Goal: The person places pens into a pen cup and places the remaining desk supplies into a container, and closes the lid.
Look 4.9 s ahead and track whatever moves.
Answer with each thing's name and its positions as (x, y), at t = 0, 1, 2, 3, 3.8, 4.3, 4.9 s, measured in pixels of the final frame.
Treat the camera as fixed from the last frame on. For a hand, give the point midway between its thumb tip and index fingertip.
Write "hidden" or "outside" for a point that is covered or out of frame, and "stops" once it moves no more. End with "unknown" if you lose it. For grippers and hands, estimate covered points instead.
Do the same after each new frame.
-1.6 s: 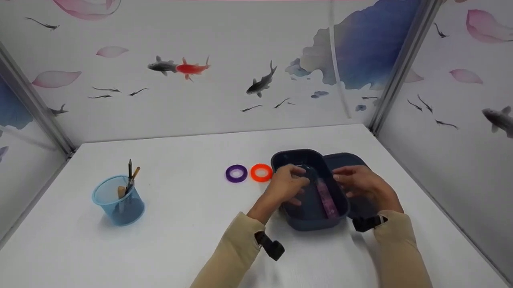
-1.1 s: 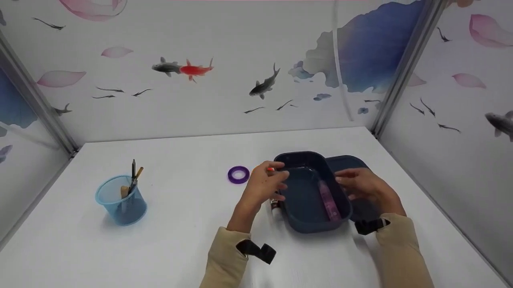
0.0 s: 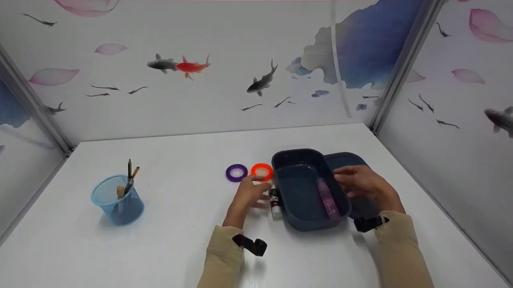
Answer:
purple glue stick with white ends: (275, 204) (275, 204) (273, 204) (272, 204) (272, 196) (268, 186) (273, 180)
left hand: (271, 182) (270, 187) (273, 191) (276, 193) (272, 186) (267, 177) (272, 171)

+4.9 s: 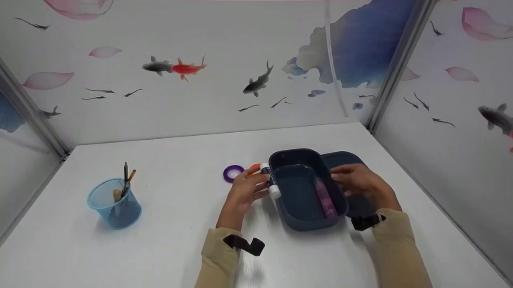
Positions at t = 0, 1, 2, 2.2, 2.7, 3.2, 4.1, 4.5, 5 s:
purple glue stick with white ends: (270, 181) (278, 184) (305, 186) (307, 186) (310, 193) (316, 202) stops
left hand: (270, 171) (279, 174) (307, 176) (308, 176) (301, 180) (303, 181) (298, 166) (284, 169) (256, 162)

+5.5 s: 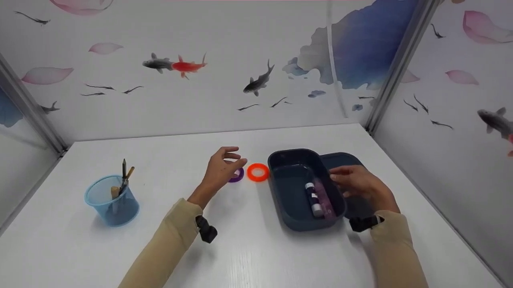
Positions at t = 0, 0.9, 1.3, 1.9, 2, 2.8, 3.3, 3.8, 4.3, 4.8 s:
purple tape roll: (236, 174) (236, 174) (236, 174) (236, 174) (236, 174) (233, 172) (233, 172) (234, 171) (240, 168) (260, 168)
left hand: (247, 155) (238, 158) (232, 160) (237, 166) (238, 167) (239, 170) (237, 169) (239, 168) (246, 167) (267, 168)

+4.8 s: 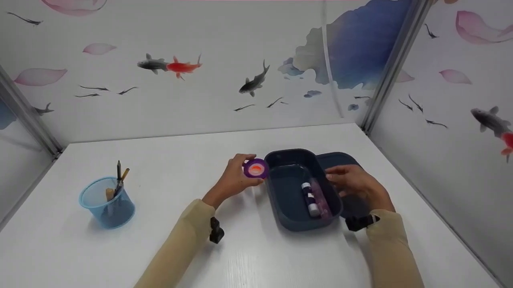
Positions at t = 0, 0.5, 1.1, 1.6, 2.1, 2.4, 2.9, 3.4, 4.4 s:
purple tape roll: (256, 169) (271, 172) (293, 182) (298, 194) (297, 199) (293, 212) stops
left hand: (263, 169) (278, 173) (302, 182) (306, 194) (306, 200) (305, 195) (294, 174) (268, 157) (254, 167)

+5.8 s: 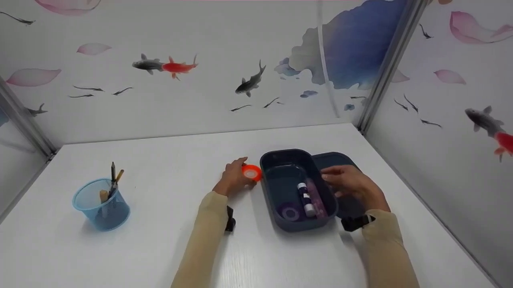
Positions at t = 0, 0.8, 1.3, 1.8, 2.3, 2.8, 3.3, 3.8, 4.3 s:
orange tape roll: (251, 173) (250, 168) (250, 169) (260, 169) (274, 176) (284, 185) (290, 191) (291, 201) (288, 212)
left hand: (256, 170) (256, 167) (257, 167) (266, 168) (279, 175) (288, 184) (294, 190) (296, 195) (288, 165)

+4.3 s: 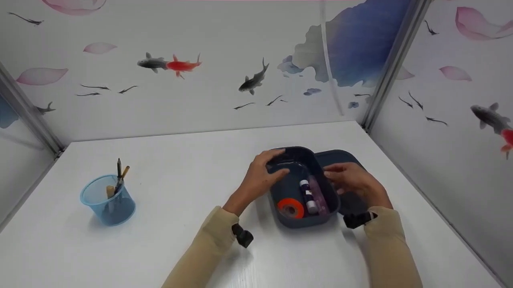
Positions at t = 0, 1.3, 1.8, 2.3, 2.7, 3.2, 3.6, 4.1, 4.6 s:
left hand: (290, 162) (266, 165) (272, 172) stops
right hand: (326, 172) (327, 172) (326, 172) (326, 171) (326, 171) (327, 171) (329, 168) (354, 158) (371, 165)

